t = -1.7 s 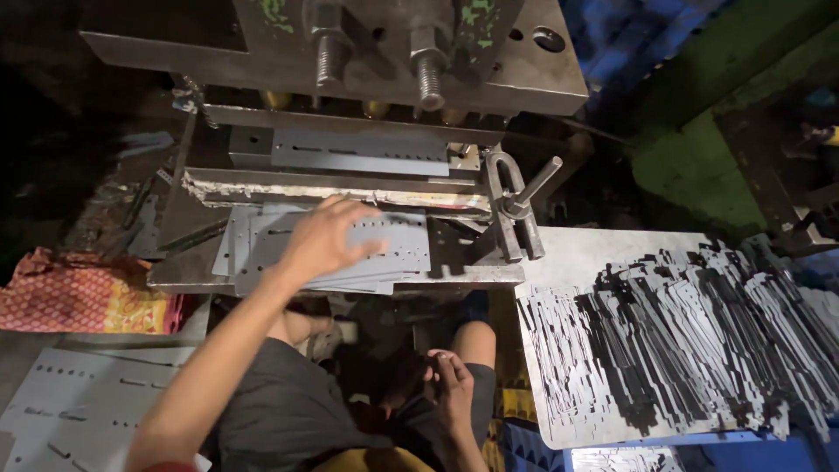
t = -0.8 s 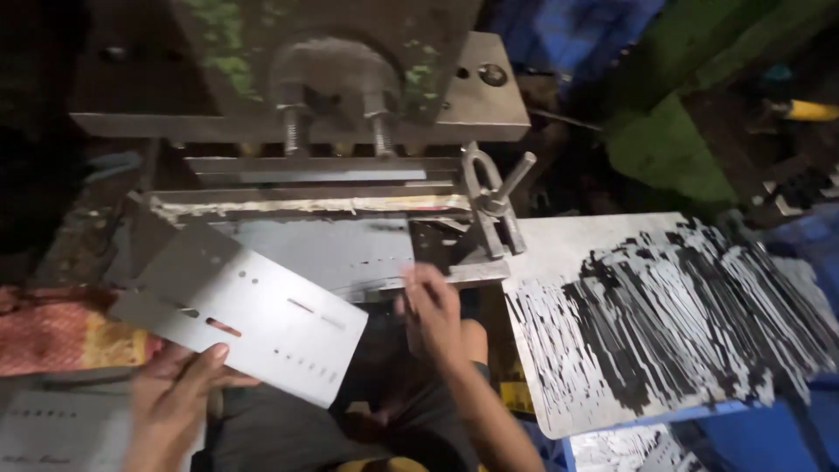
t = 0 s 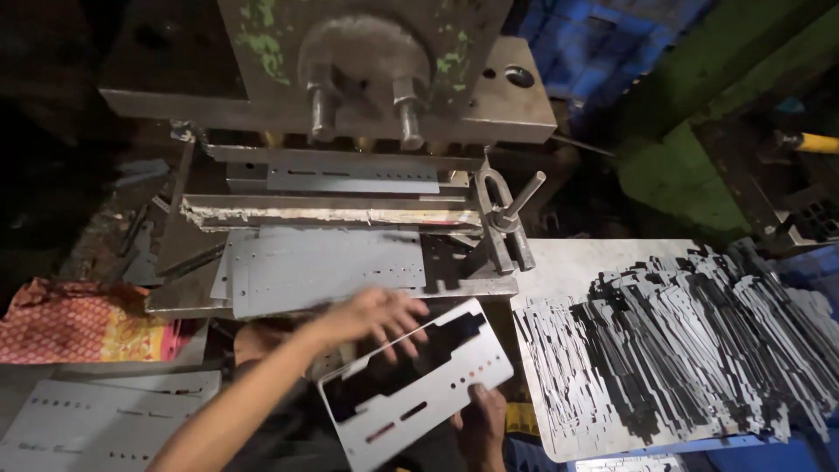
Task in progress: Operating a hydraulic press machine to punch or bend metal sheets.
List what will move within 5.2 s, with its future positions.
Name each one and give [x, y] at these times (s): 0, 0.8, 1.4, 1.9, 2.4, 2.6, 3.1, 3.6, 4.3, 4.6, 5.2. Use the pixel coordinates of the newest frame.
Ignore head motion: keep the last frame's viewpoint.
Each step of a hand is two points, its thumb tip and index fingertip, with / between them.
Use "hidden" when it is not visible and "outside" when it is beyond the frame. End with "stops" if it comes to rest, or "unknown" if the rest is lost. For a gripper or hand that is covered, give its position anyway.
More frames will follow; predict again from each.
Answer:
perforated gray metal sheet: [417, 383] [307, 219] [354, 180] [365, 184] [536, 342] hidden hidden hidden hidden hidden hidden
perforated gray metal sheet: [354, 174] [376, 235] [409, 382] [290, 271] [362, 179] [362, 179] [362, 179] [521, 337] hidden hidden hidden
perforated gray metal sheet: hidden hidden hidden hidden [345, 266] [345, 266] [328, 270] [202, 301] [352, 176] stops
perforated gray metal sheet: hidden hidden hidden hidden hidden hidden hidden hidden [331, 274] [319, 277] [197, 260]
left hand: [405, 290]/[421, 302] [280, 250]/[278, 227] [402, 350]/[428, 336] [268, 299]/[269, 268] [354, 209]/[360, 224] [363, 303]/[355, 246] [302, 290]/[320, 259] [140, 337]/[140, 341] [363, 205]/[371, 210] [331, 335]/[334, 276] [209, 311]/[201, 312]
right hand: [478, 383]/[462, 379] [430, 251]/[427, 277] [465, 357]/[455, 349] [417, 189]/[399, 196] [571, 392]/[553, 392] [595, 425]/[575, 415] [428, 234]/[416, 223] [537, 372]/[539, 372] [467, 369]/[464, 356] [460, 371]/[456, 358] [426, 328]/[421, 319]

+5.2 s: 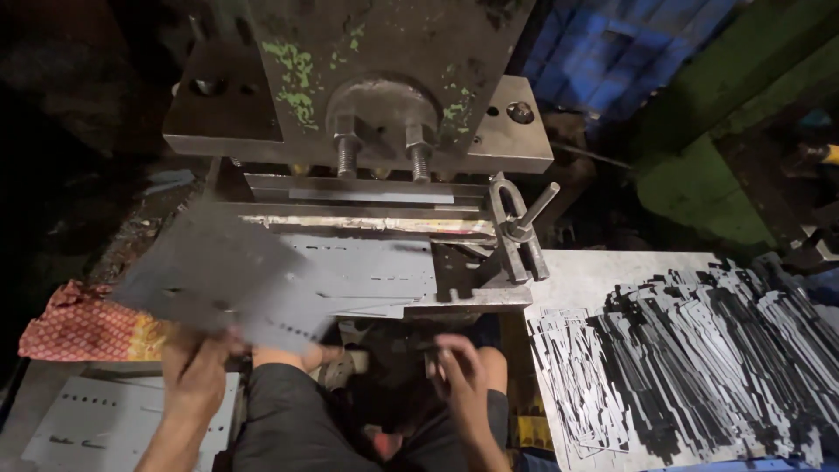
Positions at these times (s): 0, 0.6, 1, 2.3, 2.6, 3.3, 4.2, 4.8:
perforated gray metal sheet: [372, 195] [396, 323] [424, 389] [366, 197] [369, 199] [374, 219] hidden hidden
perforated gray metal sheet: [223, 278] [366, 193] [369, 196] [427, 328] [413, 394] [292, 281] [383, 203] [407, 286]
perforated gray metal sheet: hidden hidden hidden hidden [352, 278] hidden [337, 307] [344, 231]
left hand: [232, 328]/[224, 328] [363, 211]/[374, 216] [415, 355]/[438, 346] [349, 215]/[361, 216] [405, 318]/[428, 320] [258, 309]/[261, 280] [312, 334]/[330, 304] [332, 263]/[338, 255]
right hand: [443, 349]/[437, 340] [442, 349]/[444, 351] [483, 381]/[460, 376] [477, 353]/[468, 377] [474, 396]/[459, 408] [433, 234]/[421, 245] [529, 401]/[524, 390] [464, 311]/[457, 305]

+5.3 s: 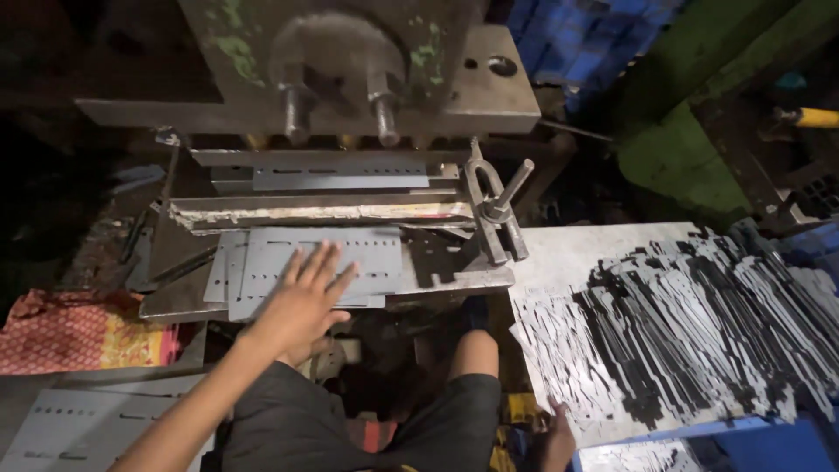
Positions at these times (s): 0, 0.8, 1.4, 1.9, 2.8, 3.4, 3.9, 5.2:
perforated gray metal sheet: [341, 173] [341, 173] [350, 253] [408, 366] [258, 285] [339, 175] [339, 175] hidden
perforated gray metal sheet: [323, 262] [306, 264] [292, 201] [333, 187] [333, 187] [414, 353] [373, 343] [339, 176]
left hand: [349, 324]/[357, 259] [303, 264]/[293, 271] [284, 244]/[288, 246] [394, 309]/[420, 305] [234, 323]/[232, 288] [369, 237]/[387, 255] [330, 326]/[363, 296] [343, 183]/[354, 201]
right hand: [567, 405]/[551, 396] [439, 238]/[437, 227] [420, 267]/[418, 296] [478, 343]/[462, 338] [377, 201]/[361, 210] [472, 361]/[455, 384] [438, 293]/[428, 296] [616, 403]/[609, 411]

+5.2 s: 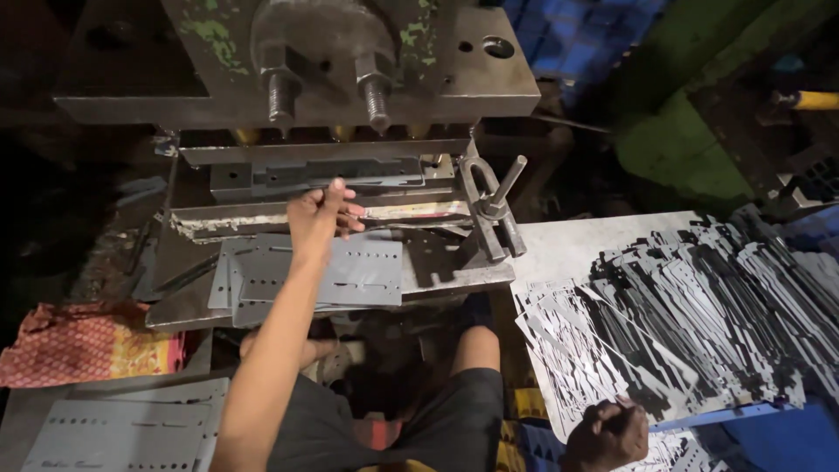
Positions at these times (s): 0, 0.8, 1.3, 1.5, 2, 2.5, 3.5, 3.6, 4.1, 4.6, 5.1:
perforated gray metal sheet: [338, 176] [338, 176] [338, 176] [338, 176] [338, 176] [459, 320] hidden hidden hidden hidden hidden
perforated gray metal sheet: [321, 270] [282, 267] [308, 266] [304, 267] [203, 283] [307, 181] [307, 181] [307, 181] [393, 345] [383, 377] [264, 263]
perforated gray metal sheet: hidden hidden hidden hidden hidden [301, 270] [223, 284] [220, 286] [318, 178] [318, 178] [340, 207]
left hand: [338, 184]/[351, 201] [285, 306]/[298, 276] [310, 301]/[315, 244] [308, 281]/[319, 242] [216, 314]/[216, 302] [315, 188]/[337, 196] [204, 318]/[207, 311] [211, 317]/[220, 313] [316, 193]/[332, 205] [350, 337]/[379, 316] [239, 282]/[240, 260]
right hand: [616, 403]/[609, 410] [461, 336]/[454, 329] [441, 338]/[432, 332] [455, 351]/[446, 344] [394, 214]/[382, 210] [529, 368]/[511, 375] [378, 238]/[367, 229] [360, 195]/[346, 199] [449, 364]/[438, 383] [433, 327]/[419, 330] [403, 209]/[396, 222]

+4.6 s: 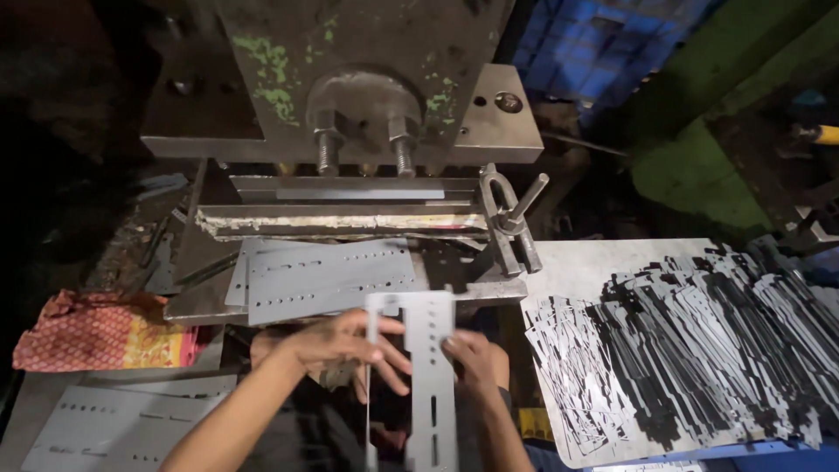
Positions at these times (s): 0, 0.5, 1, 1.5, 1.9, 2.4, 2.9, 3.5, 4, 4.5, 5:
perforated gray metal sheet: [410, 387] [305, 267] [364, 190] [364, 190] [420, 289] hidden hidden hidden hidden hidden hidden
perforated gray metal sheet: [361, 193] [379, 218] [409, 380] [355, 333] [360, 190] [374, 190] [374, 190] hidden hidden hidden hidden
perforated gray metal sheet: [330, 281] [330, 281] [330, 281] [330, 281] [330, 281] [330, 281] [345, 281] [336, 274] [359, 195] [366, 193] [366, 193]
left hand: [382, 344]/[408, 326] [278, 284]/[280, 263] [382, 250]/[400, 264] [310, 327]/[327, 298] [335, 220]/[343, 208] [361, 344]/[362, 281] [349, 321]/[350, 258] [313, 292]/[317, 282] [347, 207]/[363, 222] [391, 264]/[391, 241] [358, 318]/[366, 248]
right hand: [457, 341]/[443, 343] [438, 222]/[430, 235] [488, 376]/[472, 388] [417, 241]/[401, 235] [495, 308]/[476, 325] [556, 423]/[549, 410] [433, 201]/[412, 205] [588, 402]/[568, 395] [487, 375]/[476, 371] [474, 373]/[463, 369] [466, 366]/[456, 362]

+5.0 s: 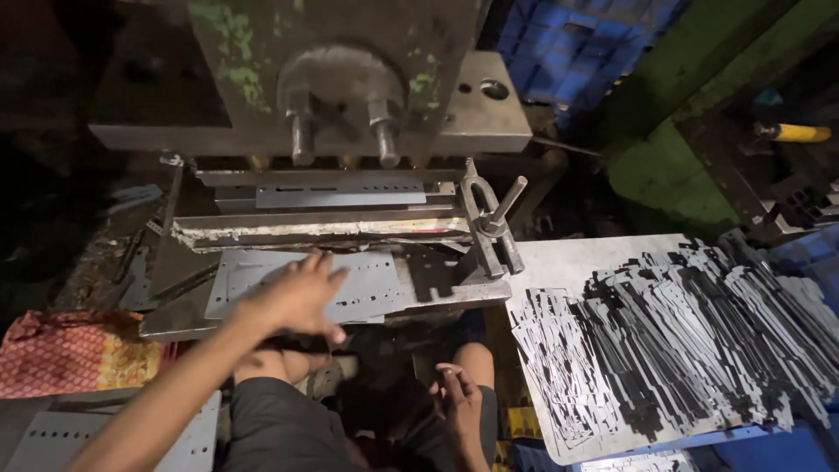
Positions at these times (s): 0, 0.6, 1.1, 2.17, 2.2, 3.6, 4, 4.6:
perforated gray metal sheet: [341, 195] [341, 195] [341, 195] [341, 195] [341, 195] [359, 279] [391, 368] [339, 342]
perforated gray metal sheet: [315, 288] [317, 286] [313, 302] [299, 318] [299, 320] [321, 209] [347, 194] [347, 194]
left hand: [338, 325]/[346, 254] [311, 326]/[340, 264] [306, 344]/[334, 278] [284, 360]/[316, 285] [282, 360]/[314, 286] [305, 247]/[310, 239] [379, 253]/[394, 272] [309, 344]/[322, 307]
right hand: [450, 370]/[440, 366] [442, 373]/[434, 372] [443, 383]/[437, 381] [390, 330]/[376, 345] [390, 330]/[377, 345] [429, 294]/[420, 319] [465, 367]/[452, 381] [425, 277]/[412, 275]

